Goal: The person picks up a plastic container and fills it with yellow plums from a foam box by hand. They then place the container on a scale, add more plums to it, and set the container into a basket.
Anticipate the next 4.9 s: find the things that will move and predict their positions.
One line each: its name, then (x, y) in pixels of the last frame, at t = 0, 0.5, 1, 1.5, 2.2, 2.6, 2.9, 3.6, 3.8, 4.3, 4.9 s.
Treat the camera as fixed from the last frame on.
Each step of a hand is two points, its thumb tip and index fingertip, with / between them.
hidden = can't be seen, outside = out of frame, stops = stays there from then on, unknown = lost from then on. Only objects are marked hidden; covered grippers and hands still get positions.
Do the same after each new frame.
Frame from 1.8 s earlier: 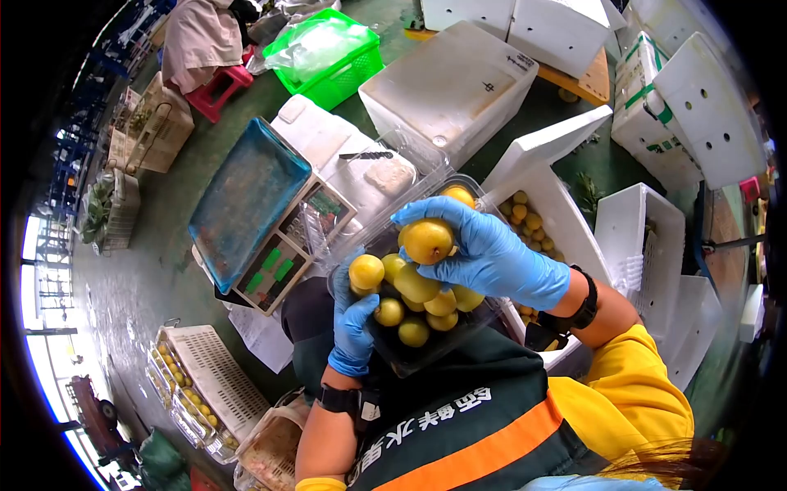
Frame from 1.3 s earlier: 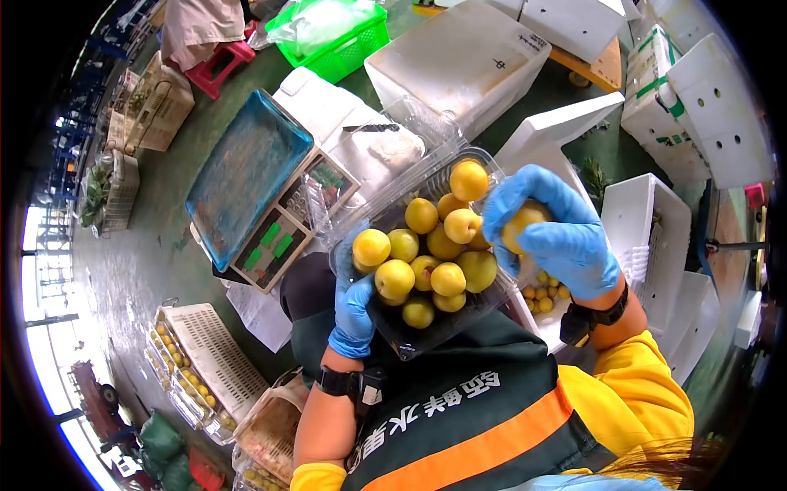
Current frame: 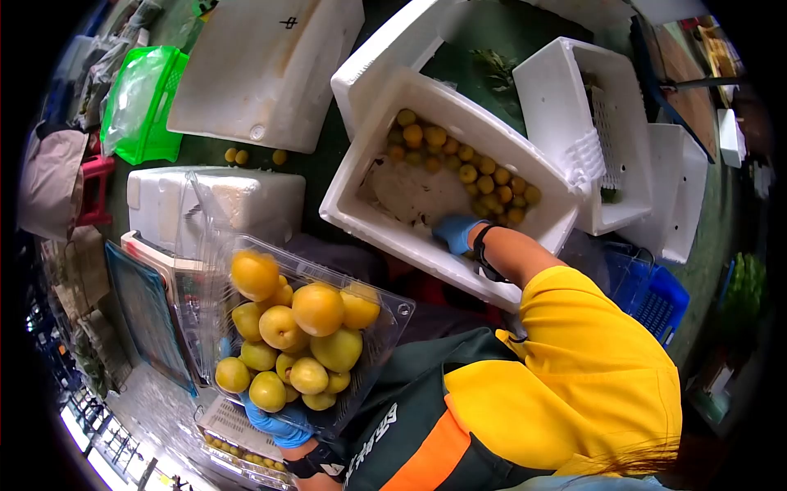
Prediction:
clear plastic clamshell container: (305, 334) (310, 327) (295, 334) (286, 353) (307, 325) (315, 324) (314, 326) (300, 326) (290, 342) (283, 376) (292, 344)
pair of yellow plums: hidden (463, 233) (338, 378) (223, 405) (309, 334) (305, 356) (308, 354) (310, 344) (304, 342) (305, 346) (306, 350)
orange-yellow plum: hidden hidden hidden hidden hidden hidden hidden (450, 185) (346, 414) (301, 415) (302, 417)
green-yellow plum: hidden hidden hidden hidden hidden hidden hidden hidden (300, 344) (212, 411) (246, 337)
left hand: (247, 386)/(251, 363) (246, 388)/(249, 362) (253, 382)/(234, 354) (254, 387)/(231, 355) (254, 388)/(253, 353) (253, 388)/(252, 362) (249, 385)/(249, 359) (258, 383)/(236, 351) (253, 388)/(229, 352) (248, 392)/(234, 355) (254, 386)/(236, 353)
right hand: (454, 244)/(442, 239) (455, 233)/(448, 221) (408, 406)/(270, 334) (228, 422)/(187, 369) (206, 329)/(125, 307) (473, 228)/(463, 221) (477, 225)/(472, 218) (455, 211)/(441, 168) (356, 407)/(309, 401) (238, 415)/(184, 409) (470, 237)/(463, 228)

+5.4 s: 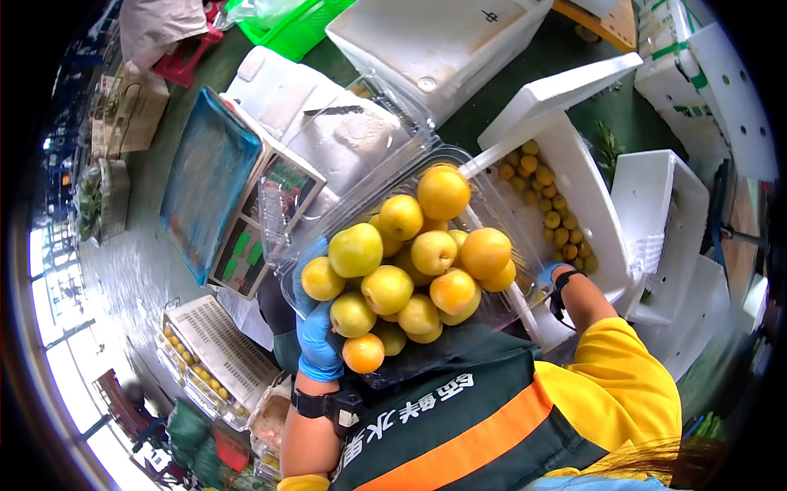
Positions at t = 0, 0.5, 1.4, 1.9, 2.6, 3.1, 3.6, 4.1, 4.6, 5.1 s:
clear plastic clamshell container: (412, 264) (400, 270) (396, 277) (390, 272) (385, 275) (354, 277) (191, 190) (196, 185) stops
pair of yellow plums: (419, 290) (394, 288) hidden hidden hidden hidden hidden hidden hidden hidden
orange-yellow plum: (363, 352) (346, 345) (359, 348) (360, 344) (356, 349) (310, 370) (167, 243) (175, 239) stops
green-yellow plum: (355, 249) (334, 247) (348, 250) (350, 244) (346, 249) (284, 257) (160, 176) (168, 179) stops
handful of yellow plums: hidden (576, 234) (391, 388) (390, 305) (408, 313) hidden hidden hidden hidden hidden
yellow plum: hidden hidden hidden hidden hidden hidden hidden (182, 242) (184, 239) (132, 262)
left hand: (335, 292)/(328, 259) (311, 299)/(332, 275) (318, 313)/(310, 273) (318, 309)/(311, 269) (320, 313)/(315, 275) (261, 318)/(237, 263) (150, 221)/(151, 205) (145, 263)/(135, 246) (189, 253)/(175, 227) (135, 267)/(124, 259)
right hand: (539, 285)/(538, 279) (585, 221)/(565, 206) (414, 391)/(379, 384) (394, 313)/(374, 288) (423, 315)/(379, 283) (456, 343)/(440, 239) (203, 187)/(193, 159) (302, 114)/(290, 94) (365, 120)/(345, 108) (171, 253)/(159, 229)

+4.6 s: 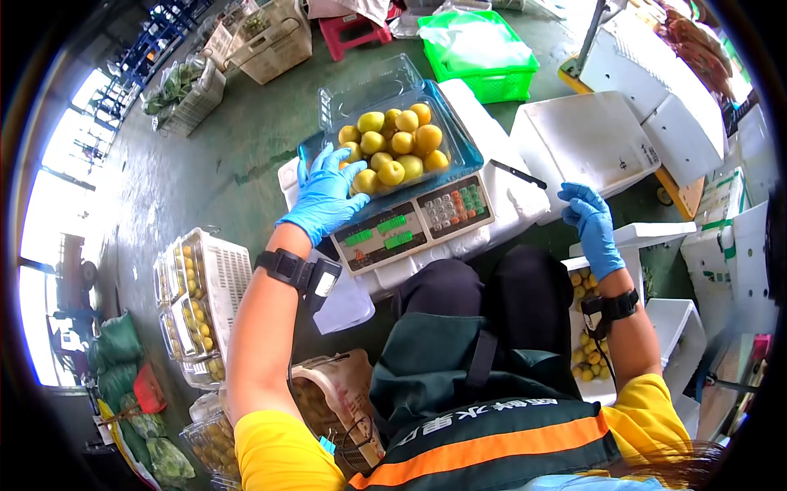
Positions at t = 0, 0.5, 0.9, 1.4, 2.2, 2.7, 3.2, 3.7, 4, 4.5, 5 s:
orange-yellow plum: (344, 175) (344, 175) (344, 175) (344, 175) (331, 169) (344, 164) (365, 175) (589, 285) (620, 285) hidden hidden
yellow plum: (365, 182) (317, 156) (398, 156) (606, 203) hidden hidden hidden hidden hidden hidden hidden
yellow plum: (391, 173) (389, 172) (443, 189) (609, 229) hidden hidden hidden hidden hidden hidden hidden
left hand: (363, 197)/(362, 166) (321, 163)/(303, 145) (403, 180)/(391, 134) (313, 167)/(304, 141) (338, 180)/(322, 165) (356, 179)/(333, 162) (371, 187)/(356, 166) (573, 299)/(604, 261) (566, 264)/(583, 213) (302, 121)/(301, 131) (329, 187)/(328, 167)
right hand: (575, 200)/(566, 186) (388, 184)/(387, 155) (433, 155)/(409, 155) (623, 197)/(600, 182) (551, 343)/(547, 344) (550, 340)/(546, 341) (552, 346)/(550, 343) (617, 294)/(593, 277) (620, 293)/(611, 281) (584, 324)/(587, 309) (469, 140)/(460, 152)

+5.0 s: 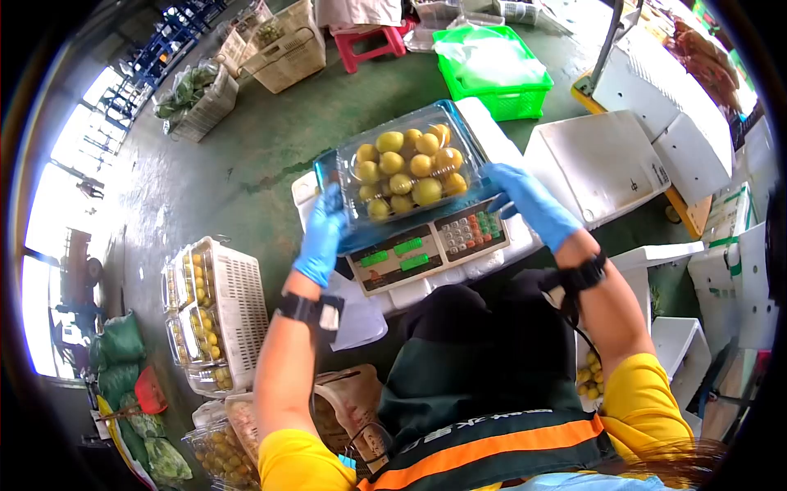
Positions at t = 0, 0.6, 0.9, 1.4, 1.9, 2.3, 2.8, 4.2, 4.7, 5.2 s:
clear plastic clamshell container: (406, 172) (409, 169) (364, 228) (299, 432) hidden hidden hidden hidden hidden hidden
clear plastic clamshell container: hidden hidden hidden hidden hidden hidden (585, 465) (609, 314) (619, 252) (599, 237)
left hand: (347, 208)/(347, 187) (367, 231)/(366, 241) (293, 322)/(298, 298) (289, 468)/(298, 451) (345, 416)/(352, 409) (348, 361)/(349, 353) (491, 286)/(501, 260) (618, 366)/(616, 295) (624, 291)/(611, 243) (617, 268)/(601, 229)
right hand: (491, 168)/(481, 178) (482, 181)/(476, 186) (454, 232)/(436, 198) (392, 338)/(391, 303) (638, 313)/(637, 312) (673, 410)/(671, 412) (593, 455)/(588, 465) (640, 407)/(642, 395) (597, 329)/(605, 309) (595, 308)/(603, 293)

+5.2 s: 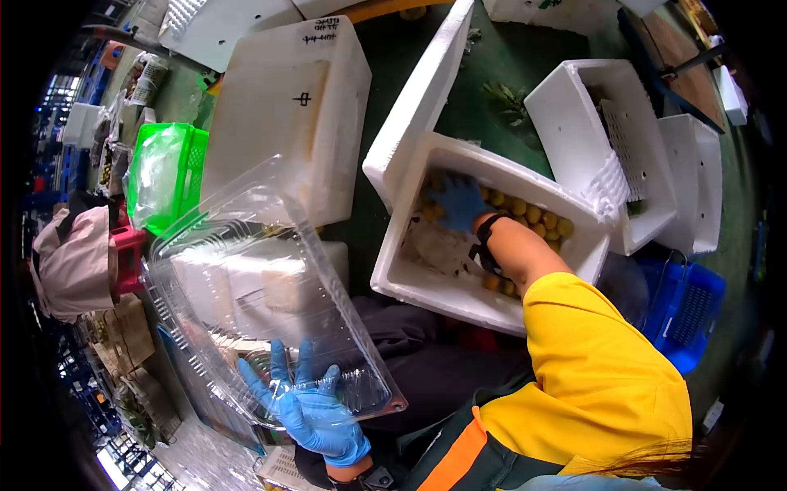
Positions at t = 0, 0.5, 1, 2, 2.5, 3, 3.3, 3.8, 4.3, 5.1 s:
clear plastic clamshell container: (280, 307) (276, 315) (309, 293) (309, 280) (305, 283) (369, 344) (387, 374) (395, 366) (392, 373) (384, 379)
three yellow plums: hidden (471, 203) (423, 377) (326, 335) (324, 339) (384, 428) (385, 452) hidden hidden (394, 430)
handful of green and orange plums: hidden hidden hidden hidden (454, 224) (299, 440) (321, 453) (350, 423) (381, 420) (433, 411)
blemished yellow plum: hidden hidden hidden hidden hidden hidden hidden hidden outside (570, 397)
left hand: (283, 404)/(248, 356) (286, 407)/(244, 374) (298, 395)/(252, 362) (271, 378)/(247, 333) (271, 382)/(244, 349) (316, 448)/(283, 401) (318, 458)/(303, 420) (317, 446)/(310, 417) (320, 452)/(309, 421) (320, 458)/(312, 425)
right hand: (441, 216)/(430, 193) (469, 194)/(467, 192) (468, 324)/(364, 328) (437, 219)/(419, 208) (448, 225)/(442, 199) (380, 454)/(326, 466) (383, 449)/(339, 470) (398, 461)/(380, 461) outside (630, 390)/(496, 392)

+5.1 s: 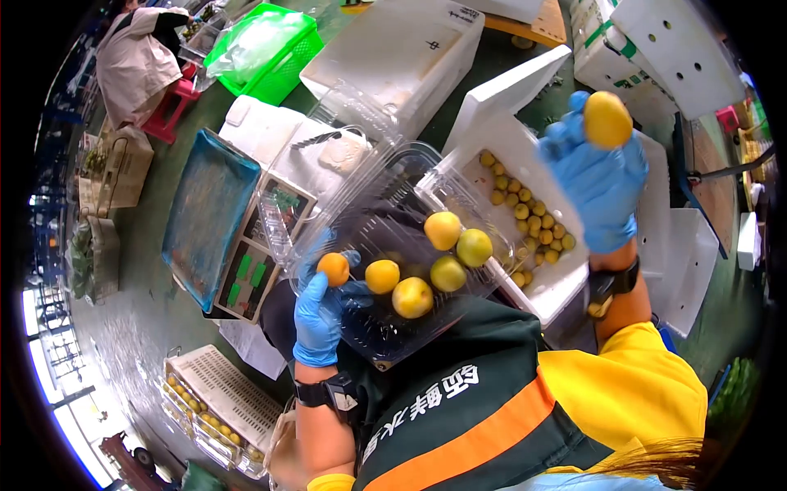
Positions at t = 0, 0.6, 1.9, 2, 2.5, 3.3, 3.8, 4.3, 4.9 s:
clear plastic clamshell container: (400, 255) (386, 257) (403, 253) (402, 257) (400, 226) (394, 257) (401, 256) (406, 256) (413, 258)
three yellow plums: (412, 273) (369, 286) (383, 278) (382, 281) (391, 262) (404, 286) (399, 295) stops
handful of green and orange plums: (461, 259) (403, 274) (424, 278) (424, 282) (431, 251) (440, 276) (440, 281) (437, 275) (436, 288)
handful of yellow plums: hidden hidden hidden hidden (509, 201) (447, 201) (415, 226) (392, 233) (394, 248)
left hand: (319, 273)/(328, 243) (309, 282)/(301, 244) (321, 246)/(321, 236) (326, 250)/(324, 240) (328, 247)/(320, 217) (350, 290)/(335, 246) (349, 279)/(335, 246) (341, 284)/(330, 249) (339, 268)/(333, 244)
right hand: (632, 130)/(577, 101) (544, 147)/(536, 138) (491, 224)/(482, 206) (486, 237)/(481, 219) (508, 198)/(510, 181) (457, 169)/(408, 162) (414, 199)/(385, 202) (525, 100)/(515, 83) (502, 259)/(492, 253)

